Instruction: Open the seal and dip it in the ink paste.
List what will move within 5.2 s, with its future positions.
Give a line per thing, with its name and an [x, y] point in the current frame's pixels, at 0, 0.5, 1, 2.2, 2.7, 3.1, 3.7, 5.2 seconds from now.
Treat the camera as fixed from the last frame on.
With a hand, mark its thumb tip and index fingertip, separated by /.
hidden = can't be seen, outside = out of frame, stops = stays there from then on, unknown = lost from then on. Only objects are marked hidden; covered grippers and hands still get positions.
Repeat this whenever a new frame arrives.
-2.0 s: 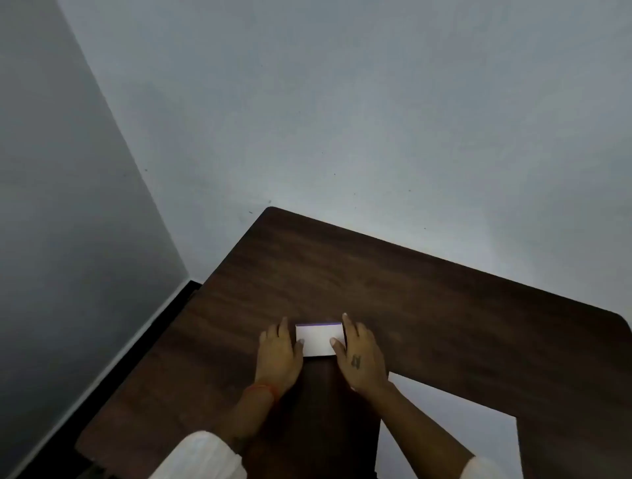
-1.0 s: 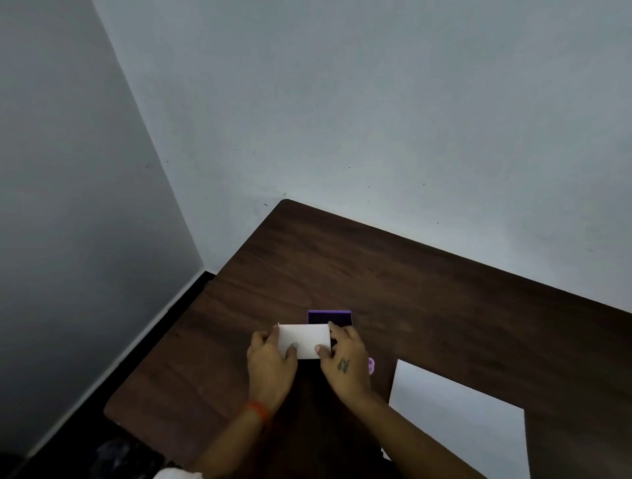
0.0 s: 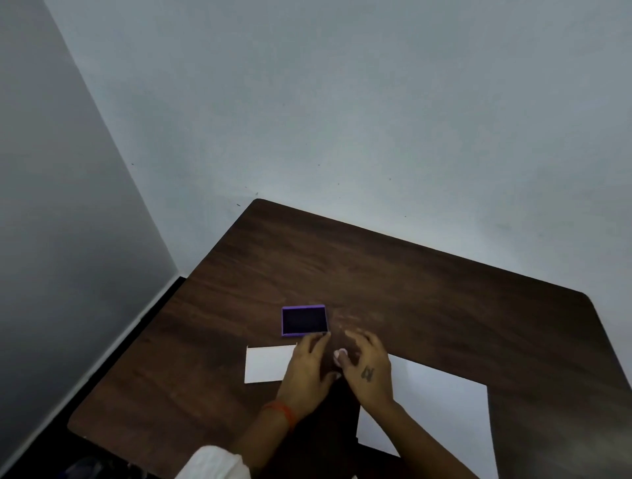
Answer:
small purple seal stamp: [341, 355] [346, 349] [346, 347] [358, 323] [328, 315] [292, 319] stops
round purple seal lid: [339, 360] [342, 354] [340, 347] [337, 366] stops
left hand: [336, 367]/[330, 328] [340, 356]/[341, 349] [345, 356]/[344, 342] [340, 372]/[339, 346] [292, 336]/[276, 292] [291, 333]/[282, 299] stops
right hand: [337, 345]/[346, 330] [338, 346]/[339, 353] [344, 342]/[342, 338] [363, 332]/[355, 320] [329, 320]/[325, 310] [299, 321]/[291, 317] [298, 320]/[291, 313] [296, 317]/[292, 310]

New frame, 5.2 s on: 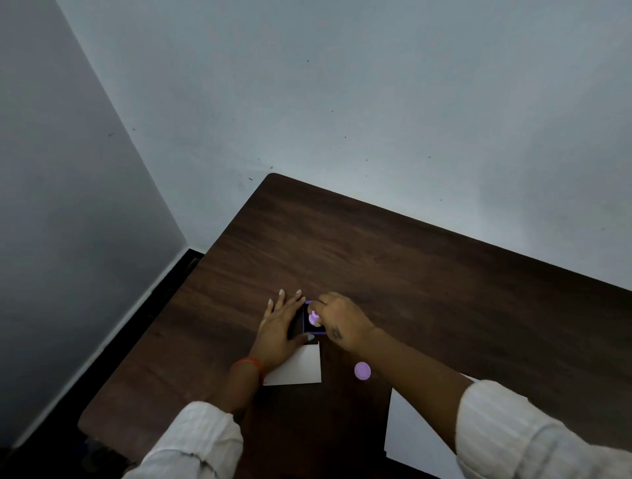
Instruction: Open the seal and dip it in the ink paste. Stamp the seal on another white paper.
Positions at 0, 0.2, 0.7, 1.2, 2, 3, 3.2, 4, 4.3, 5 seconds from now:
small purple seal stamp: [315, 318] [315, 314] [325, 318] [329, 309] [329, 320] [401, 340] [435, 366] [425, 366] [411, 361] [400, 359]
left hand: [312, 329]/[302, 292] [311, 328]/[302, 290] [312, 328]/[302, 291] [311, 328]/[303, 291] [312, 328]/[302, 291] [312, 327]/[299, 286] [318, 321]/[302, 284] [398, 388]/[398, 346] stops
right hand: [318, 314]/[313, 305] [317, 308]/[315, 311] [324, 314]/[321, 307] [331, 305]/[328, 303] [331, 316]/[328, 314] [401, 348]/[395, 334] [438, 374]/[426, 359] [422, 360]/[424, 359] [407, 355]/[413, 353] [399, 356]/[404, 347]

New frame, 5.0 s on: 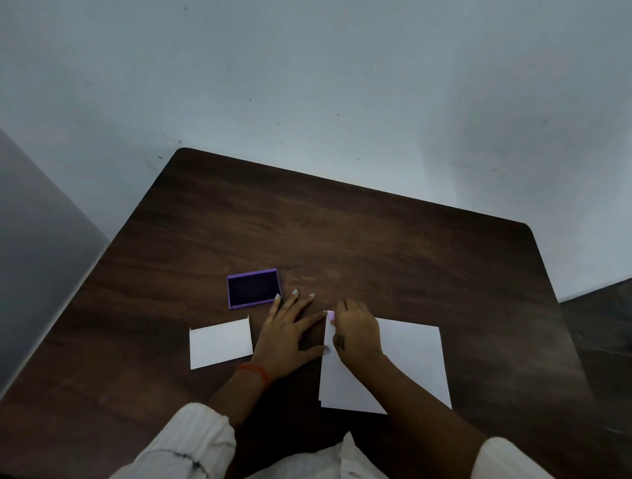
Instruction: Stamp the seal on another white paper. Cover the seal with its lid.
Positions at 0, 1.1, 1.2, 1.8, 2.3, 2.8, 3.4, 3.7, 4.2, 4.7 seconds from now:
small purple seal stamp: [331, 317] [382, 329] [375, 340] [363, 344] [316, 349] [312, 351] [311, 358] [313, 359] [313, 357] [303, 338]
round purple seal lid: [294, 335] [294, 335] [294, 335] [296, 339] [302, 347] [301, 350] [300, 357] [301, 356] [301, 357] [299, 341]
left hand: [328, 345]/[326, 306] [299, 352]/[284, 309] [296, 350]/[283, 312] [302, 345]/[298, 325] [309, 349]/[310, 333] [305, 354]/[306, 331] [303, 366]/[302, 339] [305, 366]/[305, 341] [304, 363]/[305, 342] [283, 366]/[280, 325]
right hand: [328, 314]/[334, 305] [381, 327]/[371, 324] [374, 339]/[364, 335] [363, 341]/[353, 340] [312, 342]/[312, 336] [306, 344]/[308, 339] [307, 352]/[312, 338] [307, 353]/[311, 342] [302, 350]/[304, 347] [297, 331]/[298, 335]

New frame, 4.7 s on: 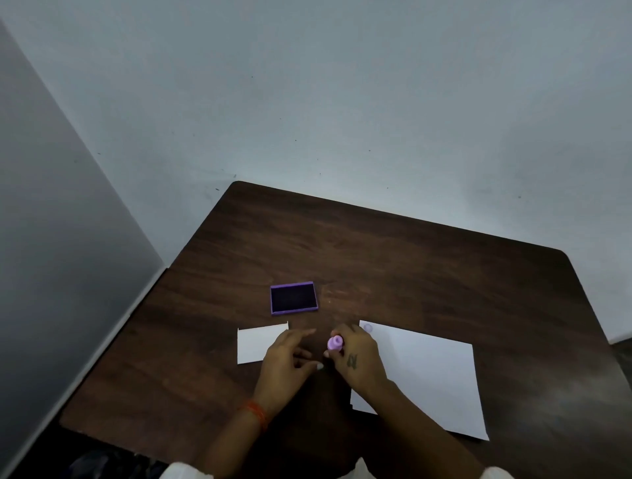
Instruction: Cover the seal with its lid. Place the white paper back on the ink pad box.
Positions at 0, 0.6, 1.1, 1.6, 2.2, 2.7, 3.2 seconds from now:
small white paper card: [262, 343] [262, 343] [265, 342] [289, 301] [294, 303] [293, 300] [291, 295]
left hand: [318, 365]/[316, 328] [260, 336]/[249, 314] [254, 344]/[236, 330] [271, 309]/[262, 291] [272, 312]/[268, 295] [271, 306]/[268, 296] [272, 300]/[268, 298]
right hand: [331, 335]/[332, 341] [284, 331]/[292, 309] [279, 345]/[286, 321] [304, 302]/[311, 286] [308, 303]/[317, 288] [306, 301]/[312, 286] [306, 291]/[312, 290]

